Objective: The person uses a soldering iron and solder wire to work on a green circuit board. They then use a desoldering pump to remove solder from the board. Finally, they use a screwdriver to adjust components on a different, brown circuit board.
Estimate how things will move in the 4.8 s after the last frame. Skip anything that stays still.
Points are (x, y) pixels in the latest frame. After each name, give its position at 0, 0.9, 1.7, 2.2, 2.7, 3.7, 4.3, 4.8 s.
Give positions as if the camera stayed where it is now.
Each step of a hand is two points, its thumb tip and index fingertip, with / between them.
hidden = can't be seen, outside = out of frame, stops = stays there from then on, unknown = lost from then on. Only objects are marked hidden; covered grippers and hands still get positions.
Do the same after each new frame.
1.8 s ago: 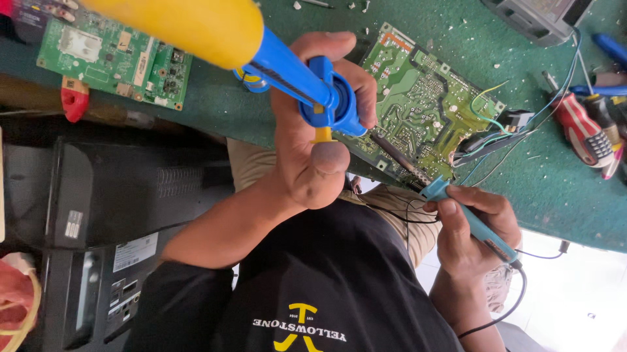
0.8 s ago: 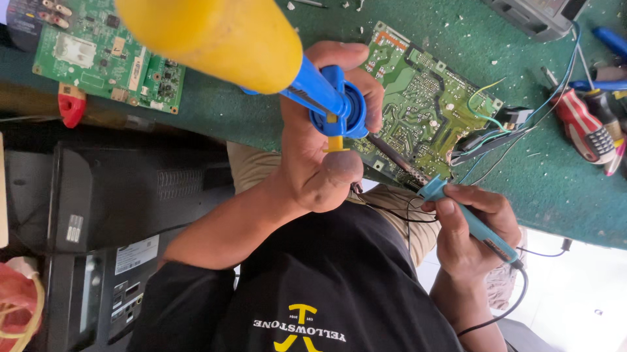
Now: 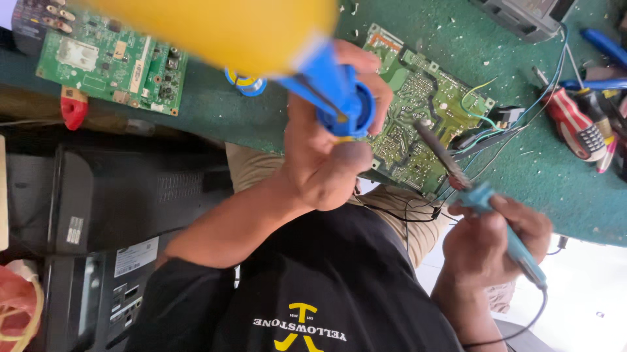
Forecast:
blue and yellow desoldering pump: (333, 93) (395, 229) (168, 87) (227, 63) (305, 119) (318, 115) (320, 115) (321, 111)
teal soldering iron: (478, 199) (515, 202) (478, 213) (534, 184) (488, 196) (456, 188) stops
blue spool of solder wire: (246, 82) (246, 82) (246, 82) (259, 77) (339, 148) (341, 140) stops
circuit board with green and brown sides: (421, 112) (421, 112) (391, 115) (421, 93) stops
left hand: (367, 140)/(368, 82) (393, 289)/(387, 220) (221, 104)/(201, 79) (270, 96)/(229, 64) (344, 169)/(330, 134) (350, 159)/(345, 132) stops
right hand: (496, 220)/(500, 215) (583, 232)/(567, 221) (526, 226)/(511, 205) (581, 215)/(558, 197) (503, 222)/(509, 214) (474, 206)/(478, 201) stops

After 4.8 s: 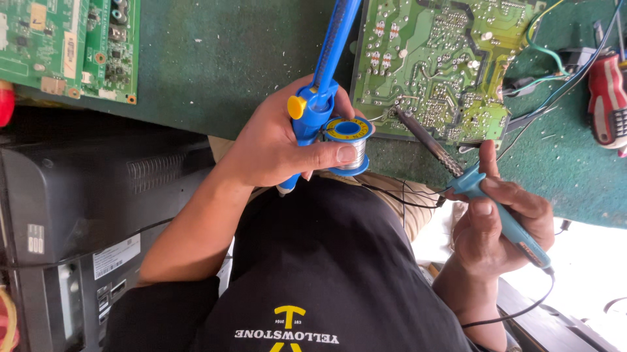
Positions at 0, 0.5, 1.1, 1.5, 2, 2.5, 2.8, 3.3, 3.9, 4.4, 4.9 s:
blue and yellow desoldering pump: (315, 101) (314, 102) (279, 94) (213, 52) (242, 67) (358, 73) (390, 58) (416, 47) (341, 48) (419, 253) (342, 156)
teal soldering iron: (470, 183) (468, 184) (466, 184) (466, 182) (468, 185) (465, 182) (466, 182) (465, 182) (537, 199) (482, 242) (561, 167)
blue spool of solder wire: (347, 145) (346, 143) (325, 130) (231, 67) stops
left hand: (354, 158)/(348, 124) (355, 157)/(347, 126) (328, 147)/(318, 113) (281, 105)/(214, 39) (253, 108)/(291, 34) (389, 184)/outside (410, 156)/outside (436, 142)/outside (382, 179)/outside (410, 306)/(417, 237) (338, 184)/(343, 151)
right hand: (488, 207)/(489, 198) (486, 208)/(486, 198) (480, 209)/(483, 199) (477, 207)/(481, 196) (478, 206)/(482, 199) (474, 203)/(477, 194) (476, 204)/(479, 195) (477, 204)/(480, 195) (572, 225)/(550, 223) (526, 304)/(513, 265) (603, 209)/(590, 185)

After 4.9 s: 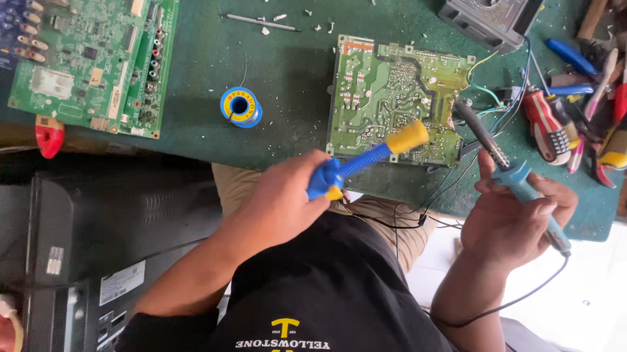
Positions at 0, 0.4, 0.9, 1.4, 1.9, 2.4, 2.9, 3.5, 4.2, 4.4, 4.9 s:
blue and yellow desoldering pump: (331, 177) (305, 130) (295, 123) (295, 126) (307, 132) (310, 133) (312, 132) (235, 126) (296, 110) (307, 111) (236, 75)
teal soldering iron: (513, 178) (487, 183) (560, 171) (504, 156) (429, 200) (429, 193) (435, 190) (424, 185) (419, 180) (418, 181) (505, 188)
circuit board with green and brown sides: (397, 102) (391, 111) (385, 118) (385, 136) (382, 141) (370, 135) (370, 138) (381, 142) stops
left hand: (329, 201)/(331, 173) (320, 156)/(307, 131) (313, 148)/(305, 122) (311, 150)/(303, 130) (316, 151)/(305, 126) (313, 149)/(303, 121) (313, 151)/(303, 121) (217, 166)/(264, 93) (309, 162)/(310, 75) (326, 156)/(322, 84) (245, 109)/(247, 62)
right hand: (551, 209)/(541, 192) (523, 216)/(513, 201) (611, 253)/(591, 203) (539, 184)/(529, 167) (450, 213)/(453, 206) (450, 205)/(452, 202) (459, 200)/(459, 195) (447, 196)/(445, 190) (436, 190)/(436, 184) (434, 191)/(436, 183) (546, 224)/(534, 203)

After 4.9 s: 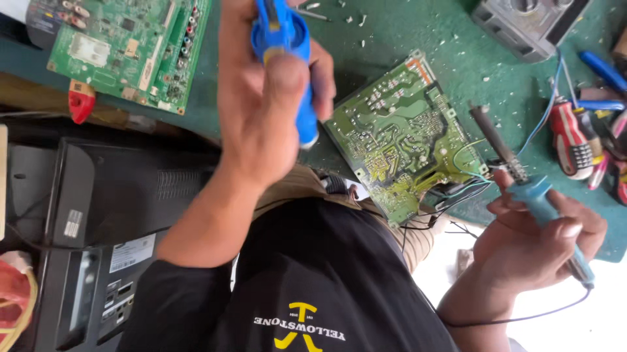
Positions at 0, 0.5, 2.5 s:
blue and yellow desoldering pump: (282, 44) (417, 235) (279, 22)
teal soldering iron: (531, 193) (480, 214) hidden
circuit board with green and brown sides: (404, 137) (404, 137) (425, 100)
left hand: (300, 71)/(298, 30) (409, 292)/(408, 224) (363, 124)/(369, 125)
right hand: (572, 232)/(559, 210) (529, 269)/(519, 231) (532, 278)/(533, 287)

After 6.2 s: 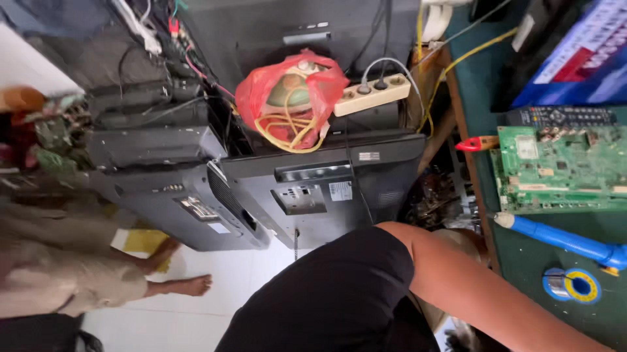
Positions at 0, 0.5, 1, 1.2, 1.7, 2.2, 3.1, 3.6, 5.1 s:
circuit board with green and brown sides: hidden hidden hidden (531, 214) (506, 199) (514, 201) (497, 202) (516, 185) (519, 204)

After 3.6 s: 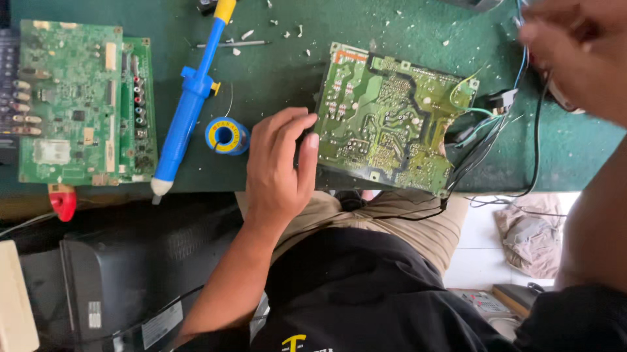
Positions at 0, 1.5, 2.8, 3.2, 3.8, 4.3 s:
circuit board with green and brown sides: (392, 119) (402, 139) (389, 141) (386, 134) (393, 122) (392, 118)
long screwdriver with black and yellow handle: outside outside outside (593, 211) (462, 260) (465, 267)
left hand: (312, 144)/(314, 124) (314, 161)/(314, 168) (325, 166)/(321, 139) (329, 161)/(318, 138) (341, 148)/(322, 137) (344, 143)/(324, 97)

